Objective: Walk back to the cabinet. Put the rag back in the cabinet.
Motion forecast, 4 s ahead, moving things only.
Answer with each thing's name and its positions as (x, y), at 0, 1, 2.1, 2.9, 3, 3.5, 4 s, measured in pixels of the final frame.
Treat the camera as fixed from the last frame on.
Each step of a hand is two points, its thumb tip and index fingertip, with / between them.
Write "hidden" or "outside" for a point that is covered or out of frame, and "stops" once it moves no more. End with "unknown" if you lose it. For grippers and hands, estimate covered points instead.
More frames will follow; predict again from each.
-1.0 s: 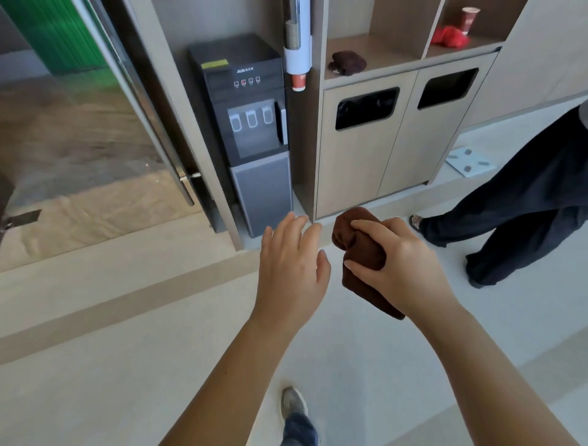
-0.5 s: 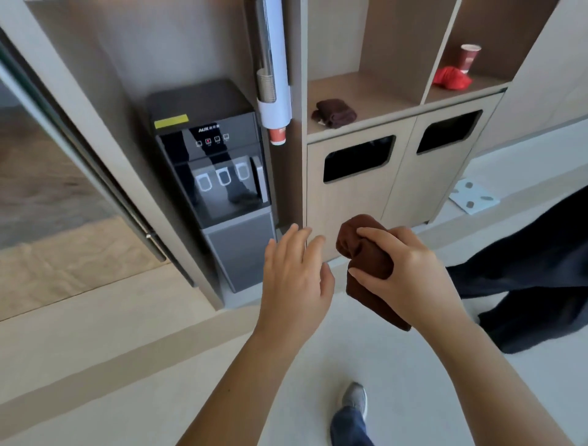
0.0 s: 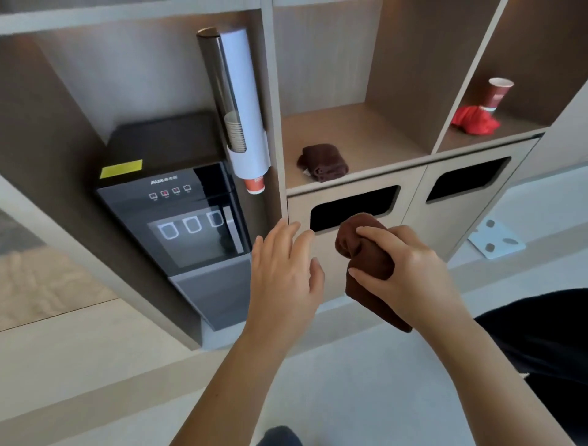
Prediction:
brown rag: (370, 269) (297, 68) outside outside outside outside outside
left hand: (309, 262)/(308, 237) (248, 69)/(239, 51) outside outside outside outside outside
right hand: (353, 271)/(356, 229) (279, 77)/(268, 36) outside outside outside outside outside

